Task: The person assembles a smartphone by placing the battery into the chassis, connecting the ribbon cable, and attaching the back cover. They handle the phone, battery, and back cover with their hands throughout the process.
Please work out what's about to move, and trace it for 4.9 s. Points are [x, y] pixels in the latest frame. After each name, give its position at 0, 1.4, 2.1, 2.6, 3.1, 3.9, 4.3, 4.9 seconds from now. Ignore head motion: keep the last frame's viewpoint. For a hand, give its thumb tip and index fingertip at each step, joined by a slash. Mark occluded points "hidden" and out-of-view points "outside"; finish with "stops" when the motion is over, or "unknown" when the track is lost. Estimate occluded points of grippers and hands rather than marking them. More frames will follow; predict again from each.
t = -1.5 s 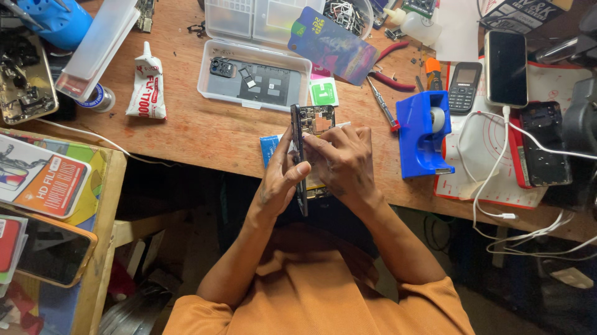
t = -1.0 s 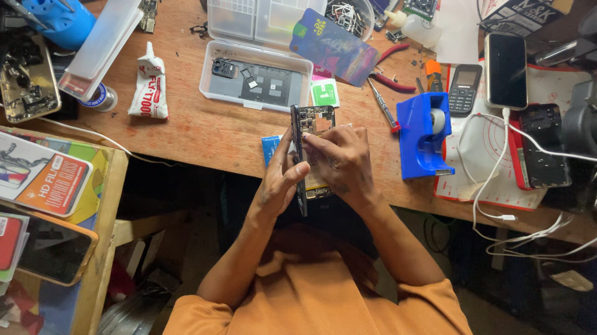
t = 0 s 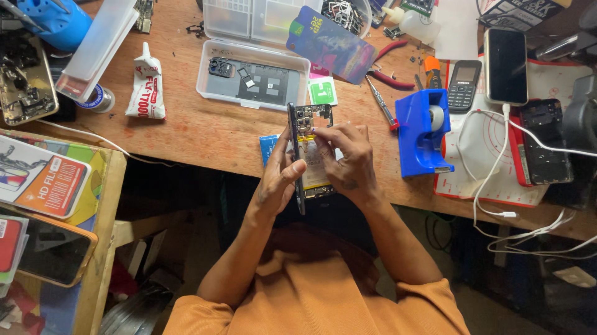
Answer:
smartphone chassis with battery: [315, 153] [312, 150] [312, 150] [314, 151] [321, 156] [325, 159] [325, 159] [322, 163]
black phone back frame: [297, 157] [306, 151] [310, 148] [312, 149] [320, 154] [325, 158] [325, 158] [322, 162]
left hand: [299, 166]/[296, 122] [308, 158]/[295, 119] [296, 149]/[291, 120] [297, 151]/[292, 121] [308, 154]/[314, 138] [309, 157]/[320, 140] [302, 153]/[322, 146] [299, 138]/[318, 149]
right hand: [317, 142]/[315, 131] [322, 193]/[329, 190] [336, 175]/[341, 174] [335, 178]/[340, 173] [341, 125]/[340, 108] [328, 117]/[327, 110] [325, 118]/[326, 111] [331, 115]/[325, 116]

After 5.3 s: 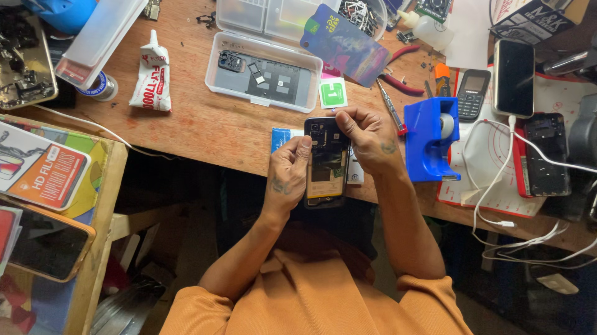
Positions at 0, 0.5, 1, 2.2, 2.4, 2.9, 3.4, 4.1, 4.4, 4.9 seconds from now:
smartphone chassis with battery: [327, 164] [321, 151] [332, 145] [320, 144] [319, 145] [325, 147] [321, 145] [326, 146] [331, 145] [336, 147]
black phone back frame: [327, 163] [320, 150] [332, 144] [320, 146] [319, 147] [325, 149] [321, 147] [326, 147] [331, 147] [336, 149]
left hand: [309, 139]/[324, 150] [294, 134]/[313, 142] [303, 140]/[315, 136] [289, 138]/[294, 131] [288, 138]/[293, 131] [287, 138]/[290, 132] [289, 139]/[294, 132] [305, 143]/[302, 138] [312, 146]/[306, 136] [320, 146]/[314, 139]
right hand: [340, 116]/[331, 118] [346, 132]/[338, 128] [354, 132]/[344, 127] [330, 150]/[328, 135] [309, 153]/[313, 134] [300, 147]/[300, 138] [317, 149]/[317, 134] [320, 150]/[322, 133] [343, 151]/[345, 137] [345, 152]/[347, 141]

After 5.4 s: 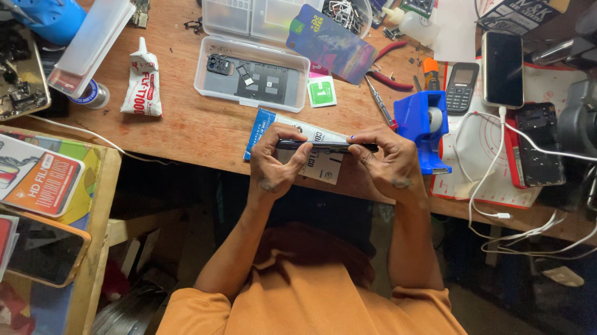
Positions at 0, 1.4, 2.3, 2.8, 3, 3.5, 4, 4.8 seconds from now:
smartphone chassis with battery: [326, 146] [328, 142] [327, 143] [325, 138] [321, 137] [314, 138] [311, 139] [305, 136]
black phone back frame: [326, 148] [328, 143] [327, 143] [325, 136] [321, 136] [314, 136] [311, 136] [305, 134]
left hand: [310, 146]/[303, 140] [308, 138]/[301, 133] [297, 154]/[302, 141] [292, 151]/[298, 136] [286, 153]/[297, 134] [290, 153]/[299, 133] [280, 151]/[296, 132] [276, 140]/[283, 130]
right hand: [352, 151]/[353, 140] [365, 149]/[363, 132] [375, 129]/[360, 119] [389, 113]/[360, 128] [366, 127]/[374, 107] [327, 138]/[322, 122] [322, 143]/[319, 130] [308, 143]/[306, 129]

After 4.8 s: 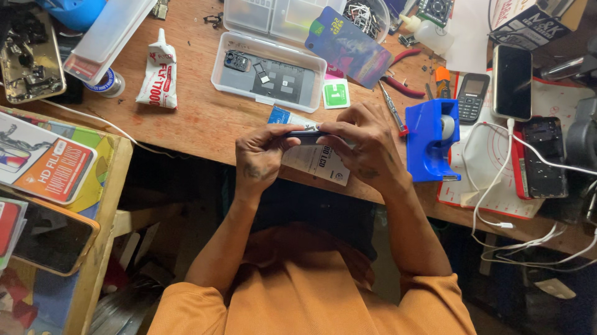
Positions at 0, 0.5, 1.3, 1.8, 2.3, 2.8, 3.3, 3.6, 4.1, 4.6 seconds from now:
smartphone chassis with battery: [319, 135] [318, 134] [327, 134] [328, 137] [327, 136] [330, 137] [323, 136] [328, 137] stops
black phone back frame: [319, 133] [318, 133] [327, 133] [328, 135] [327, 134] [330, 135] [323, 134] [328, 135] stops
left hand: [289, 137]/[298, 127] [298, 138]/[299, 128] [296, 139]/[298, 128] [285, 140]/[289, 134] [282, 142]/[289, 132] [298, 140]/[296, 131] [298, 139]/[296, 131] [318, 146]/[307, 130] [318, 144]/[316, 133] [316, 144]/[315, 132]
right hand: [322, 142]/[322, 127] [322, 140]/[319, 129] [308, 144]/[304, 132] [302, 147]/[294, 132] [298, 147]/[294, 129] [310, 146]/[306, 133] [317, 149]/[320, 124] [330, 141]/[331, 125] [338, 141]/[336, 125] [345, 136]/[340, 130]

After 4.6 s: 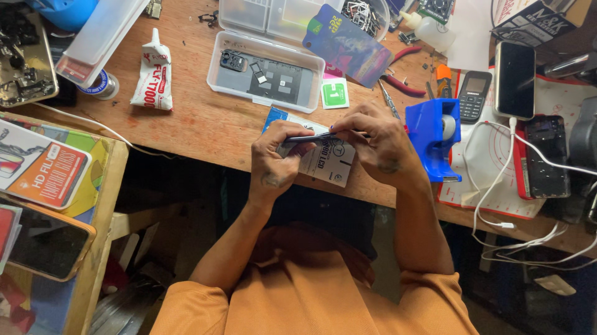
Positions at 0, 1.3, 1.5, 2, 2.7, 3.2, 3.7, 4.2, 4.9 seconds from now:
smartphone chassis with battery: [326, 136] [327, 137] [328, 138] [334, 148] [342, 140] [339, 136] [335, 136] [331, 137] [344, 134]
black phone back frame: [326, 134] [327, 134] [328, 136] [334, 148] [342, 140] [337, 136] [333, 136] [330, 137] [344, 134]
left hand: [312, 145]/[311, 133] [321, 143]/[320, 133] [320, 144]/[321, 131] [323, 160]/[325, 145] [314, 142]/[286, 95] [313, 137]/[311, 120] [318, 132]/[313, 121] [314, 135]/[310, 120] [317, 137]/[320, 118]
right hand: [341, 136]/[336, 131] [341, 133]/[341, 123] [341, 132]/[341, 118] [358, 159]/[354, 126] [362, 160]/[352, 131] [343, 160]/[360, 138] [337, 159]/[355, 139] [335, 160]/[352, 142] [347, 158]/[358, 133]

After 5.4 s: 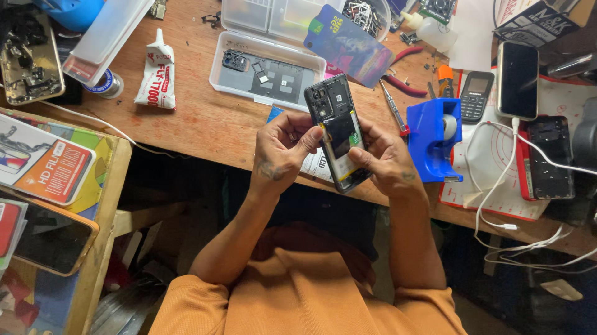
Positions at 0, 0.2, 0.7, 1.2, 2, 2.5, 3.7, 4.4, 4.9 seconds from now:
smartphone chassis with battery: [340, 134] [341, 147] [336, 153] [323, 146] [328, 149] [327, 149] [346, 127] [342, 129] [342, 130]
black phone back frame: [340, 134] [341, 147] [336, 153] [323, 145] [328, 148] [327, 149] [344, 127] [339, 130] [338, 131]
left hand: [321, 129]/[318, 121] [327, 148]/[307, 86] [313, 156]/[304, 142] [310, 148]/[304, 139] [300, 159]/[310, 146] [311, 156]/[311, 144] [311, 145]/[310, 120] [316, 143]/[310, 113] [316, 143]/[311, 114]
right hand: [351, 151]/[346, 119] [362, 156]/[340, 133] [380, 117]/[340, 134] [328, 153]/[332, 136] [337, 156]/[340, 145] [338, 160]/[338, 146] [360, 156]/[378, 120] [350, 157]/[376, 129] [351, 158]/[376, 131]

